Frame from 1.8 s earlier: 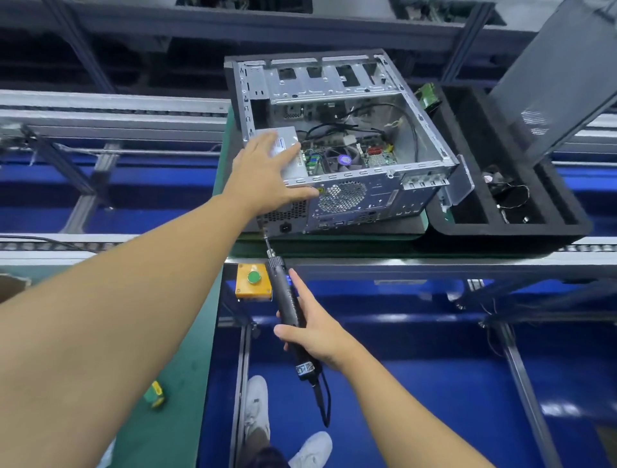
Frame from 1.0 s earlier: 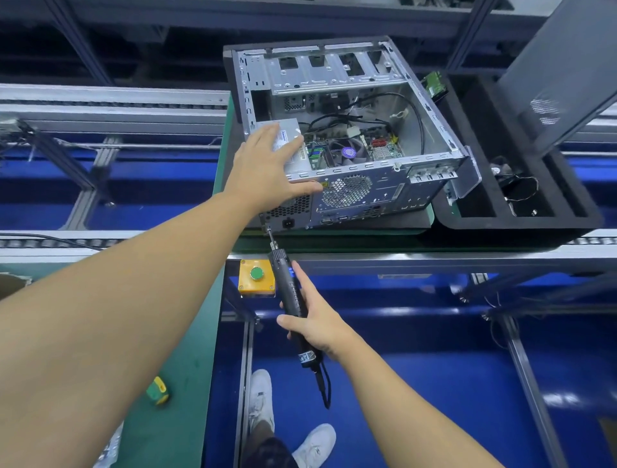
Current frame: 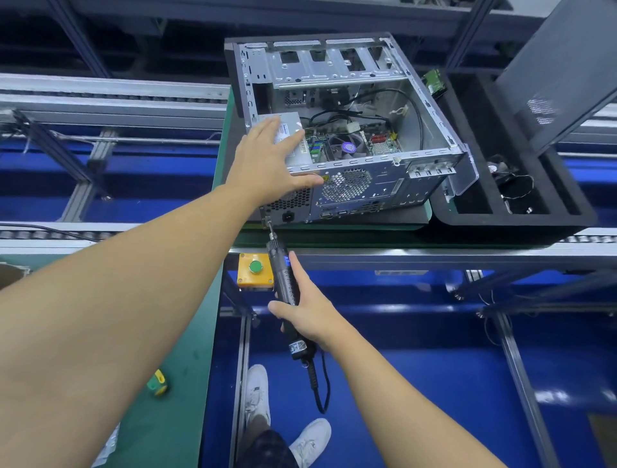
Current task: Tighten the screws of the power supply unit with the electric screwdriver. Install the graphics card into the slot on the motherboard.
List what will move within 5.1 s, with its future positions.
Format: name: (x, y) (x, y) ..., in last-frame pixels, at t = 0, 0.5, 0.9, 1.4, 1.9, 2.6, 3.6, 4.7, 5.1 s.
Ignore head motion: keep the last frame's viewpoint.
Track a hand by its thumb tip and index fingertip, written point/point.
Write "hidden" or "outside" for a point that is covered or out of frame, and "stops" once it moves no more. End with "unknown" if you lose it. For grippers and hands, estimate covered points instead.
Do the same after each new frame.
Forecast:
black electric screwdriver: (287, 292) (286, 291) (290, 295) (309, 297) (366, 263) (344, 186) (167, 306) hidden hidden
open computer case: (343, 125) (343, 125) (343, 125) (343, 125) (345, 122) (332, 108) (323, 118) stops
left hand: (323, 177)/(298, 129) (323, 175)/(298, 128) (322, 177)/(299, 129) (323, 178)/(300, 128) (330, 185)/(314, 140) (301, 160)/(293, 125) (146, 297)/(153, 296) (218, 43)/(234, 50) (395, 15)/(405, 18)
right hand: (270, 303)/(292, 247) (268, 301)/(290, 247) (280, 308)/(281, 260) (297, 308)/(297, 277) (352, 272)/(353, 252) (332, 192)/(334, 176) (148, 307)/(161, 296) (241, 63)/(238, 52) (412, 27)/(409, 19)

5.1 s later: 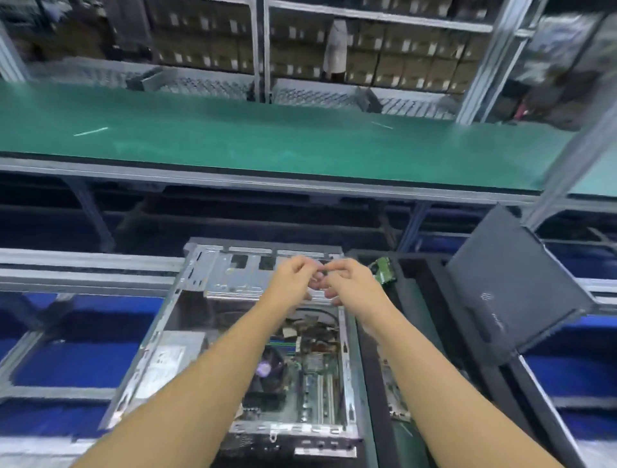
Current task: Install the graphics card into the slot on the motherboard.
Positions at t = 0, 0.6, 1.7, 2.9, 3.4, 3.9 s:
hard drive with green circuit board: (383, 271) (380, 272) (369, 282) (331, 280) (284, 344) (303, 336)
left hand: (312, 265)/(321, 270) (381, 262)/(386, 265) (366, 257)/(365, 267) (312, 279)/(316, 271) (276, 331)/(278, 342) (290, 347)/(286, 329)
right hand: (327, 280)/(324, 271) (405, 270)/(401, 266) (385, 276)/(390, 275) (344, 307)/(349, 294) (271, 384)/(272, 379) (288, 372)/(293, 356)

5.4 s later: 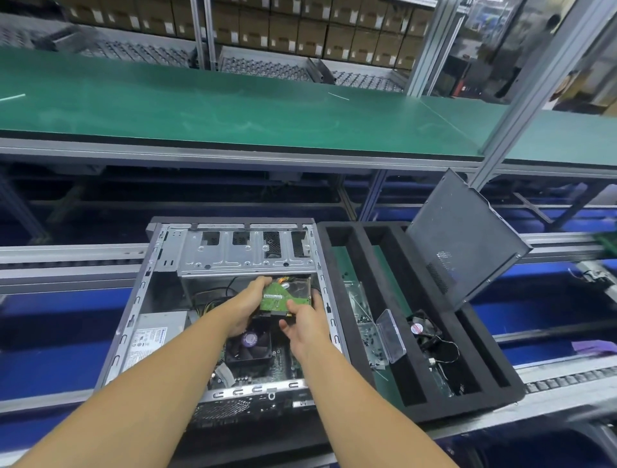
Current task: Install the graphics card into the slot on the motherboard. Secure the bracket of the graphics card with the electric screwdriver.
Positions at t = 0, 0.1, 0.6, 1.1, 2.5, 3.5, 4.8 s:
black electric screwdriver: hidden hidden hidden hidden hidden outside (430, 245)
hard drive with green circuit board: (286, 295) (291, 292) (289, 281) (286, 268) (275, 255) stops
left hand: (270, 280)/(281, 297) (273, 284)/(278, 296) (277, 293)/(270, 291) (273, 282)/(267, 288) outside outside (373, 251)/(390, 265)
right hand: (286, 303)/(294, 293) (289, 299)/(293, 302) (296, 292)/(294, 294) (295, 287)/(294, 285) outside outside (401, 240)/(414, 225)

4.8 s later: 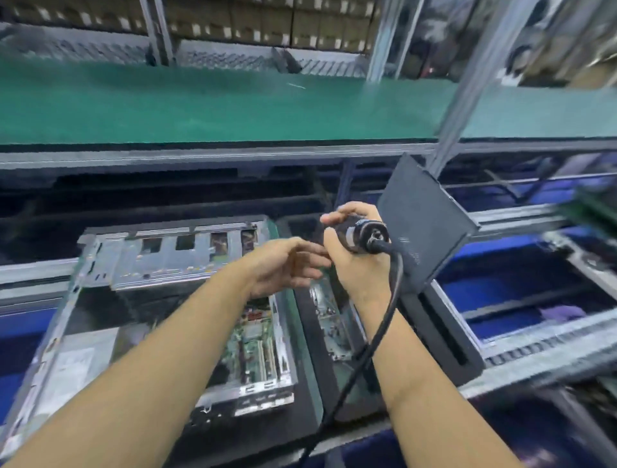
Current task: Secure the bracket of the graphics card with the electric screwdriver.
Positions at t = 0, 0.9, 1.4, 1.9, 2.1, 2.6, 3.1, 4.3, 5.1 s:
black electric screwdriver: (359, 234) (379, 248) (380, 255) (379, 259) (379, 260) (377, 265) (383, 269) (339, 187) (286, 193)
small silver screw: hidden hidden hidden hidden hidden hidden hidden (281, 237) (246, 237)
left hand: (312, 245)/(326, 259) (330, 321)/(331, 319) (323, 334)/(321, 335) (323, 341)/(329, 353) (323, 340)/(326, 348) (333, 342)/(330, 337) (330, 337)/(331, 338) (281, 241)/(287, 233) (243, 244)/(250, 235)
right hand: (331, 232)/(340, 215) (367, 255)/(368, 243) (367, 260)/(371, 248) (365, 265)/(369, 251) (363, 265)/(367, 251) (362, 272)/(366, 257) (368, 274)/(371, 261) (319, 183)/(331, 164) (269, 190)/(279, 169)

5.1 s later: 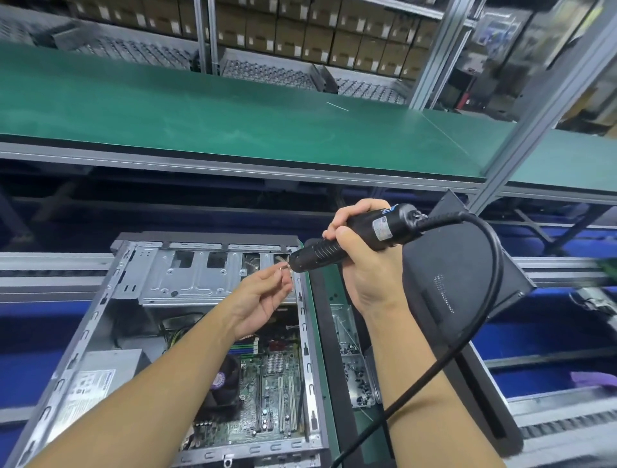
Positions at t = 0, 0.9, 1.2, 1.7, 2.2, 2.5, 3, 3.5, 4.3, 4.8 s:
black electric screwdriver: (352, 238) (340, 244) (335, 244) (320, 221) (288, 215) (282, 221) (271, 222) (264, 229) (244, 225) (245, 225)
hard drive with green circuit board: (263, 280) (263, 280) (263, 280) (263, 280) (263, 280) (252, 283) (250, 282) (249, 283) (253, 282) (254, 282)
small silver screw: (286, 267) (285, 280) (283, 287) (275, 277) (246, 272) (242, 274) (232, 277) (225, 285) stops
left hand: (283, 275)/(290, 264) (283, 288)/(288, 276) (287, 293)/(295, 280) (256, 272)/(252, 281) (253, 300)/(246, 310) (258, 299)/(249, 308) (256, 297)/(250, 307) (256, 298)/(252, 307) stops
right hand: (333, 232)/(349, 212) (320, 238)/(331, 222) (314, 230)/(318, 221) (304, 205)/(312, 198) (271, 199)/(277, 193) (267, 204)/(271, 198) (255, 207)/(258, 199) (250, 214)/(252, 209) (225, 218)/(227, 216) (227, 213)/(231, 213)

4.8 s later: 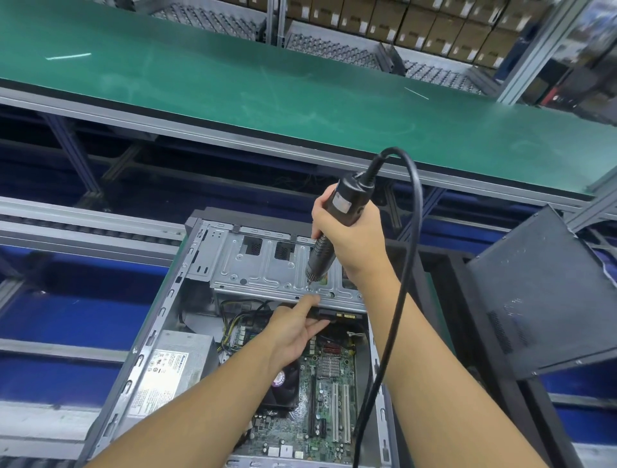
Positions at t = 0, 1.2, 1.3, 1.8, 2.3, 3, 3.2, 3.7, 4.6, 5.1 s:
black electric screwdriver: (335, 225) (596, 330) (596, 339) (575, 343) (561, 346) (567, 357) (564, 356) (560, 362) (561, 356) (606, 300)
left hand: (323, 298)/(319, 304) (441, 348)/(440, 363) (434, 373)/(435, 385) (400, 396)/(397, 398) (403, 383)/(406, 389) (406, 391)/(406, 392) (407, 396)/(419, 406) (405, 388)/(407, 390) (421, 385)/(419, 382) (439, 305)/(443, 299)
right hand: (317, 209)/(321, 210) (564, 311)/(590, 304) (566, 322)/(587, 314) (545, 327)/(565, 319) (535, 334)/(551, 327) (542, 344)/(554, 337) (538, 344)/(553, 337) (534, 349)/(550, 342) (534, 343)/(550, 336) (569, 281)/(597, 275)

